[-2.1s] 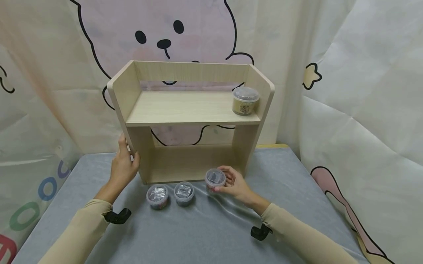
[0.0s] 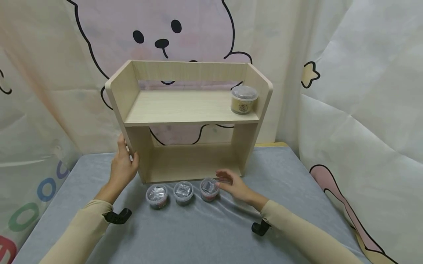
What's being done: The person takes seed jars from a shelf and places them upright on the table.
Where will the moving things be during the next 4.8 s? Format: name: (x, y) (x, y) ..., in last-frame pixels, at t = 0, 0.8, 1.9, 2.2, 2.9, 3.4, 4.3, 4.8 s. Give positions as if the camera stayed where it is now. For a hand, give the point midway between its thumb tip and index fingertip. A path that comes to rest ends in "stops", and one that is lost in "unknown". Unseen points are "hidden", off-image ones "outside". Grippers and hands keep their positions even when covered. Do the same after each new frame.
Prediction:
larger clear seed jar with yellow label: (244, 100) (244, 100) (244, 100) (244, 100) (237, 99) stops
right hand: (219, 179) (227, 162) (250, 119) (253, 110) (251, 95) (244, 90) (241, 87) (240, 88)

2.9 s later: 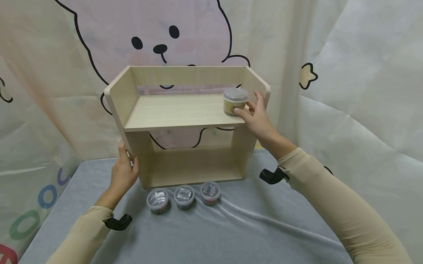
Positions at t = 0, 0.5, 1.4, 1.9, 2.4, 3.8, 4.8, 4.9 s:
larger clear seed jar with yellow label: (235, 102) (235, 101) (234, 100) (234, 101) (233, 101) (234, 112) (243, 129) (243, 131)
right hand: (249, 98) (242, 92) (239, 90) (238, 91) (236, 92) (238, 104) (249, 124) (249, 127)

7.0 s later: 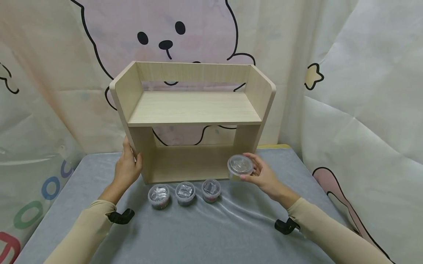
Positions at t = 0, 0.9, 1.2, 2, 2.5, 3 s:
larger clear seed jar with yellow label: (240, 168) (238, 184) (237, 188) stops
right hand: (245, 166) (242, 181) (241, 185) (241, 189) (242, 189) (242, 186)

